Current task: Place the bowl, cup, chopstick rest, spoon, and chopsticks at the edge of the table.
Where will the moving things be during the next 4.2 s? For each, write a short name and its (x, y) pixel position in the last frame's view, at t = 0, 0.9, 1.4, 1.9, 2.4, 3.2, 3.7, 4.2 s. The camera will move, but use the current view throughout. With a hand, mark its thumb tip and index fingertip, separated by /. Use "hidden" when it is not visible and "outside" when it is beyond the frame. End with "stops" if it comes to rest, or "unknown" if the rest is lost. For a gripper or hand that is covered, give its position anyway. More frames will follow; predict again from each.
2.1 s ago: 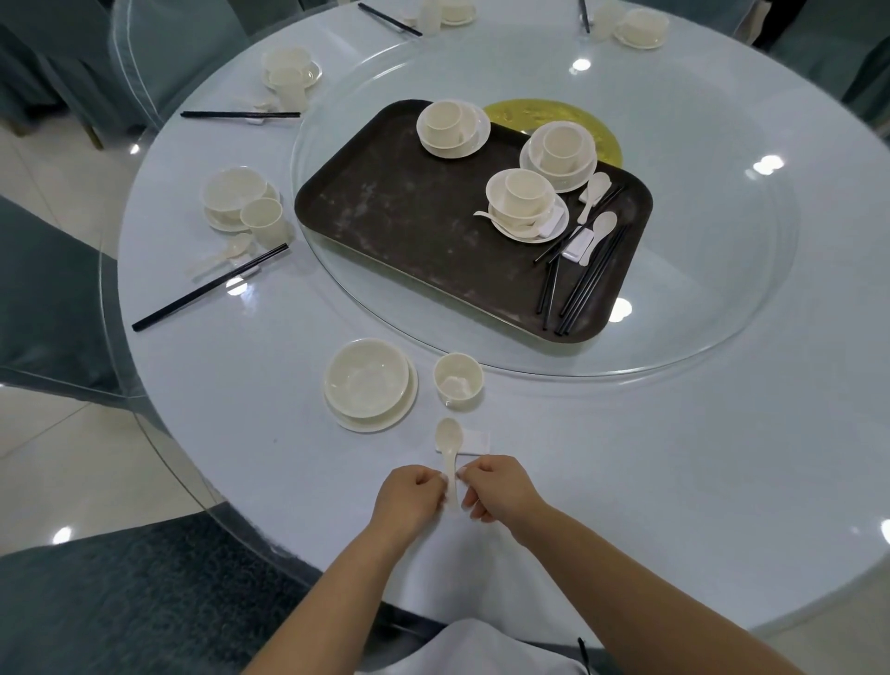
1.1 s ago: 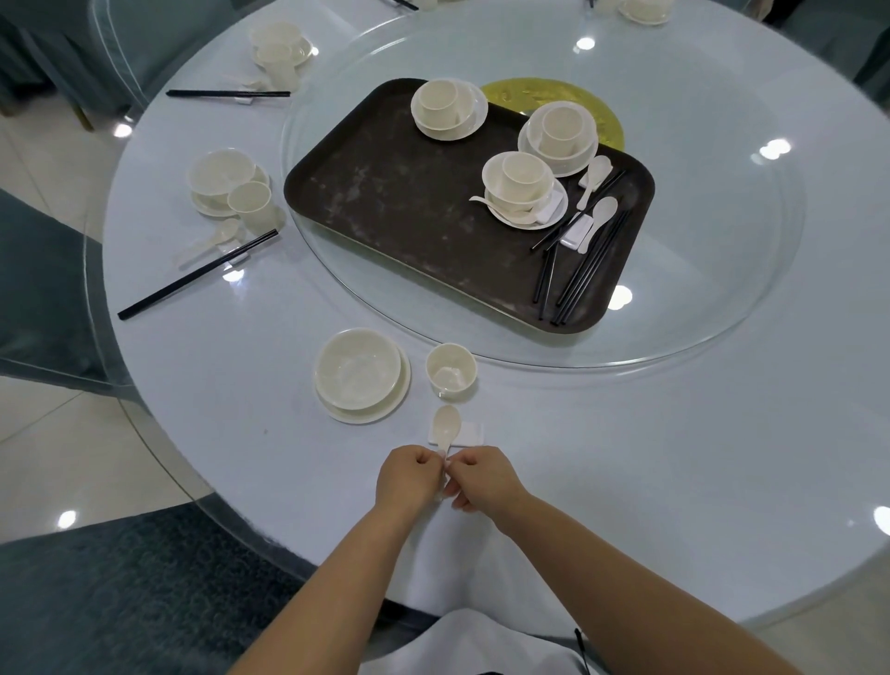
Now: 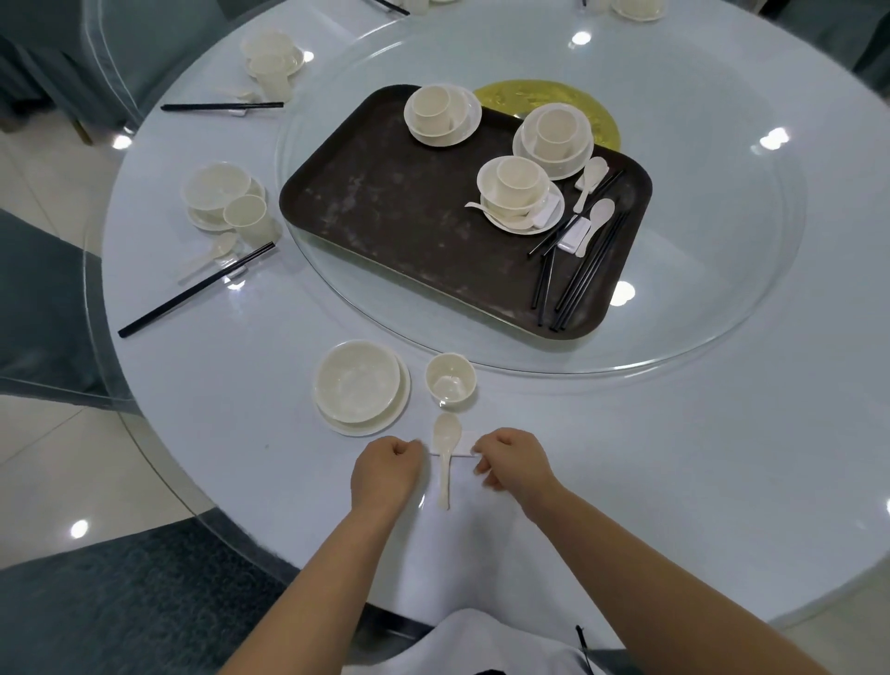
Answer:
pair of black chopsticks: (583, 278) (592, 263) (590, 262) (588, 270) (553, 286) (502, 339) (488, 409) (493, 489)
left hand: (414, 443)/(407, 464) (497, 291)/(501, 304) (510, 294)/(520, 296) (507, 299)/(514, 304) (526, 314)/(543, 319) (476, 406)/(483, 386) (484, 469)/(484, 474) (469, 477)/(475, 480)
right hand: (483, 447)/(476, 459) (574, 295)/(568, 302) (572, 294)/(582, 304) (575, 299)/(576, 317) (528, 320)/(538, 338) (505, 319)/(495, 337) (488, 397)/(489, 417) (490, 475)/(496, 495)

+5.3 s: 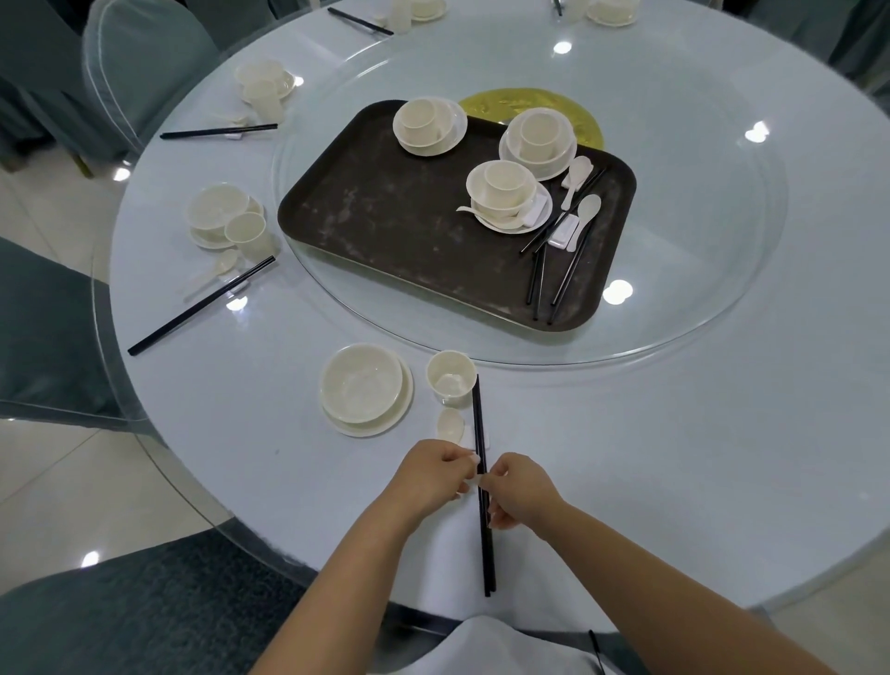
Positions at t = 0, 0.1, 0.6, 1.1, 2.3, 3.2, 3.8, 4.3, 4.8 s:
left hand: (474, 452)/(481, 462) (474, 452)/(482, 465) (474, 449)/(482, 460) (467, 438)/(476, 448) (437, 406)/(442, 404) (430, 390)/(440, 372) (354, 426)/(363, 397) (361, 434)/(370, 422) (373, 444)/(374, 420)
right hand: (485, 478)/(491, 487) (485, 481)/(493, 485) (486, 476)/(490, 483) (480, 465)/(492, 475) (481, 463)/(489, 466) (452, 397)/(450, 381) (495, 412)/(488, 397) (479, 435)/(467, 426) (496, 447)/(493, 447)

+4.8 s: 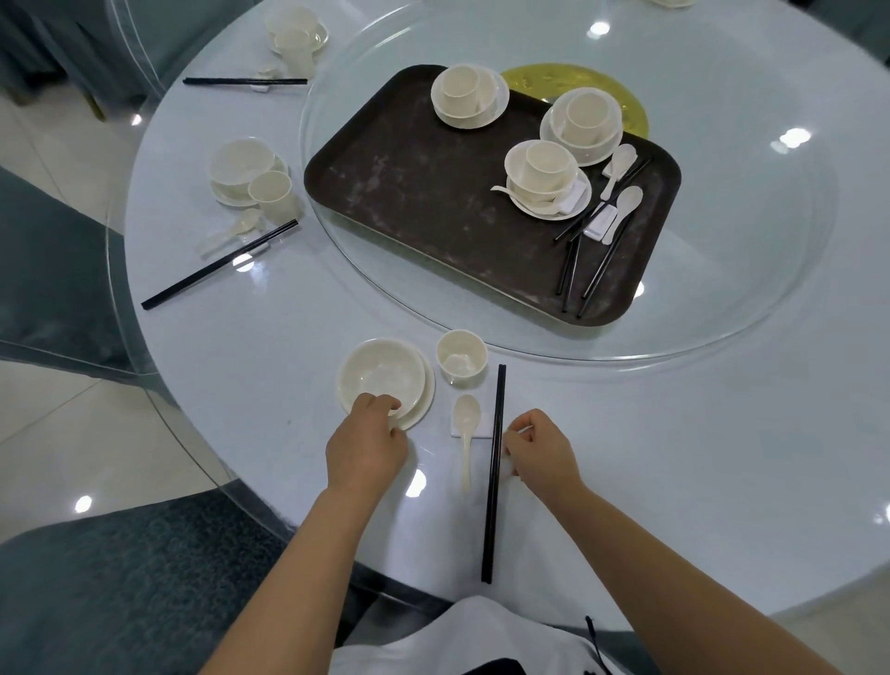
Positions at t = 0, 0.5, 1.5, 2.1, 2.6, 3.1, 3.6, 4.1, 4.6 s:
left hand: (389, 424)/(392, 399) (438, 451)/(445, 433) (444, 471)/(452, 445) (464, 371)/(465, 396) (510, 456)/(528, 485) outside outside outside outside
right hand: (513, 438)/(510, 437) (501, 449)/(508, 426) (500, 456)/(507, 420) (528, 391)/(525, 377) (584, 468)/(570, 460) outside outside outside outside

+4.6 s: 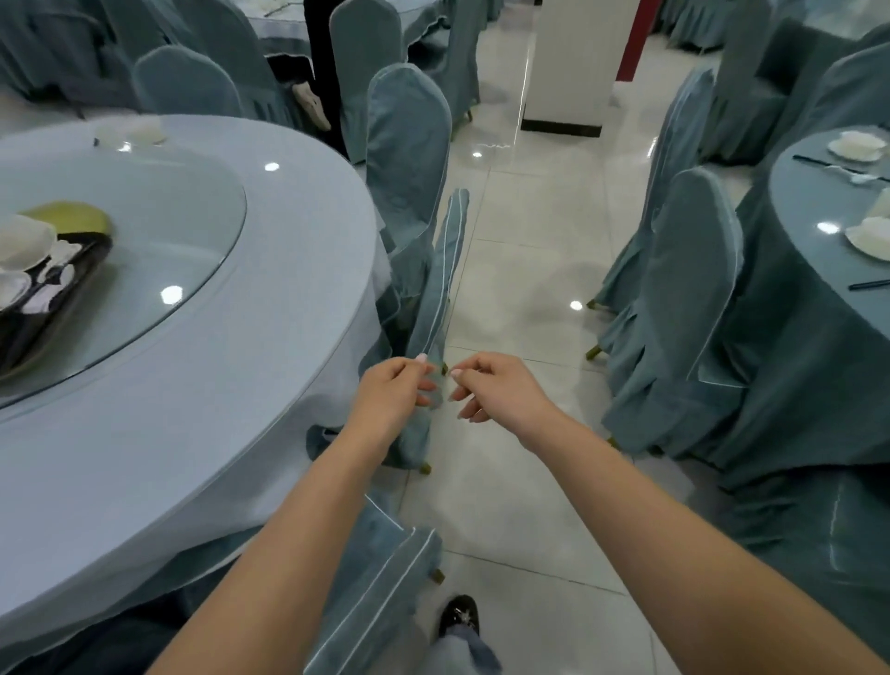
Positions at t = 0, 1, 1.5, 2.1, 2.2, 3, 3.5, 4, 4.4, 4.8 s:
left hand: (421, 353)/(435, 369) (350, 260)/(365, 269) (290, 263)/(308, 269) (175, 291)/(175, 298) (159, 304)/(140, 308) (180, 318)/(147, 314) (201, 303)/(185, 297) (133, 338)/(113, 338) (135, 345)/(103, 340) (148, 336)/(125, 329)
right hand: (456, 371)/(450, 379) (381, 240)/(381, 246) (338, 232)/(336, 240) (251, 230)/(252, 239) (239, 236)/(239, 245) (227, 263)/(228, 271) (226, 264)/(225, 271) (196, 288)/(198, 278) (224, 287)/(234, 286) (228, 272)/(238, 271)

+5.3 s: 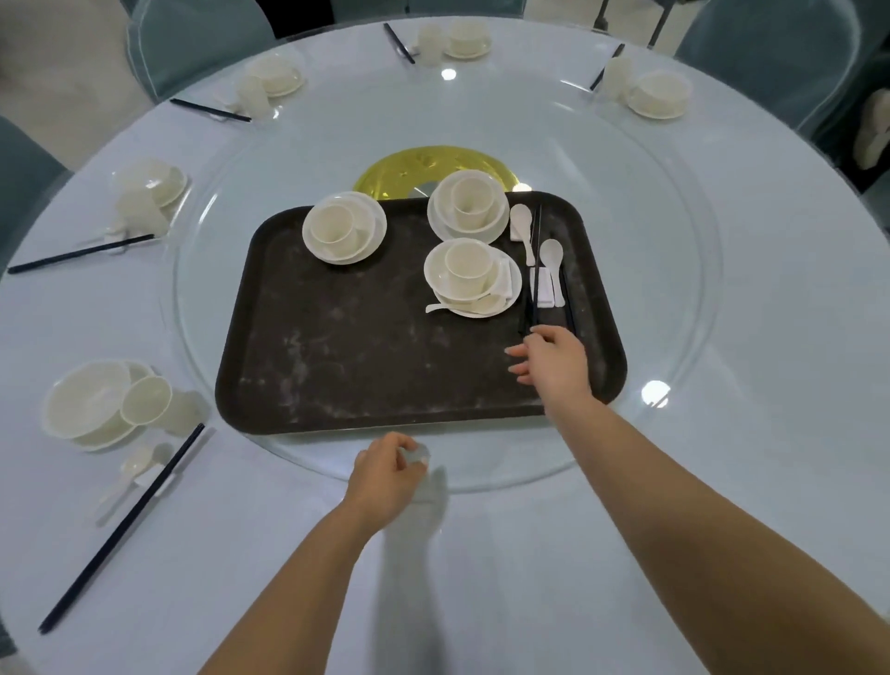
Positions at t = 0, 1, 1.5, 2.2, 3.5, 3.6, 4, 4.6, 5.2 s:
small white plate: (477, 288) (482, 294) (452, 392) (330, 672) outside stops
white bowl: (462, 276) (463, 280) (426, 380) outside outside stops
small white cup: (469, 264) (465, 269) (433, 362) (311, 639) (301, 638) (301, 634) (353, 563) (420, 538) (423, 536)
white chopstick rest: (502, 281) (507, 285) (482, 370) (360, 601) hidden hidden hidden hidden (353, 581)
white soup spoon: (466, 306) (462, 309) (440, 411) (355, 674) (356, 655) stops
left hand: (418, 456)/(416, 451) (432, 453)/(430, 451) (384, 524)/(378, 502) outside/(310, 648) (281, 664)/(275, 625) (283, 661)/(282, 626) (334, 598)/(328, 556) (416, 576)/(410, 541) (270, 638)/(271, 614)
right hand: (535, 340)/(531, 328) (506, 333)/(496, 323) (498, 406)/(490, 410) (406, 603)/(409, 611) (331, 626)/(329, 606) (331, 627)/(324, 606) (385, 559)/(373, 534) (445, 533)/(434, 513) (449, 590)/(443, 598)

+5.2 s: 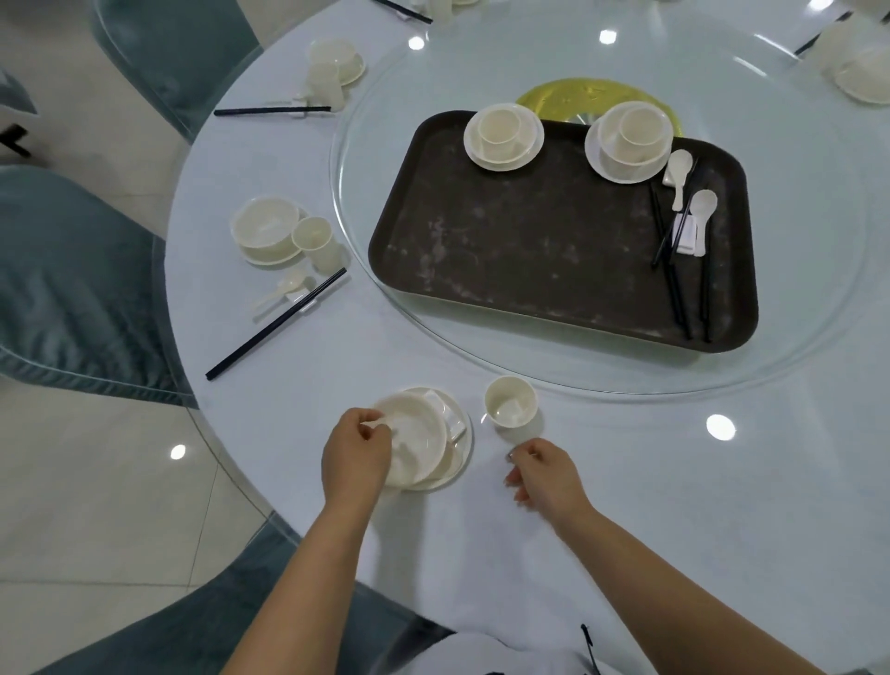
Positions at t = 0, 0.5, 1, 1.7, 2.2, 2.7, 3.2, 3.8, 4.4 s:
white chopstick rest: (446, 415) (446, 415) (451, 423) (477, 461) (504, 473) (505, 471) (510, 471) hidden hidden
white soup spoon: (435, 473) (435, 473) (435, 473) (420, 476) (423, 472) (428, 474) (460, 498) (481, 432) (467, 421)
left hand: (378, 428)/(380, 414) (365, 460)/(341, 434) (365, 468)/(367, 459) (365, 452)/(376, 447) (384, 478)/(378, 465) (410, 496)/(402, 505) (439, 544)/(433, 543) (377, 451)/(370, 461) (398, 444)/(379, 412)
right hand: (517, 456)/(510, 462) (453, 425)/(457, 409) (446, 416)/(461, 421) (486, 456)/(500, 466) (528, 475)/(530, 474) (530, 467)/(538, 467) (468, 481)/(475, 512) (475, 455)/(482, 481) (462, 450)/(456, 463)

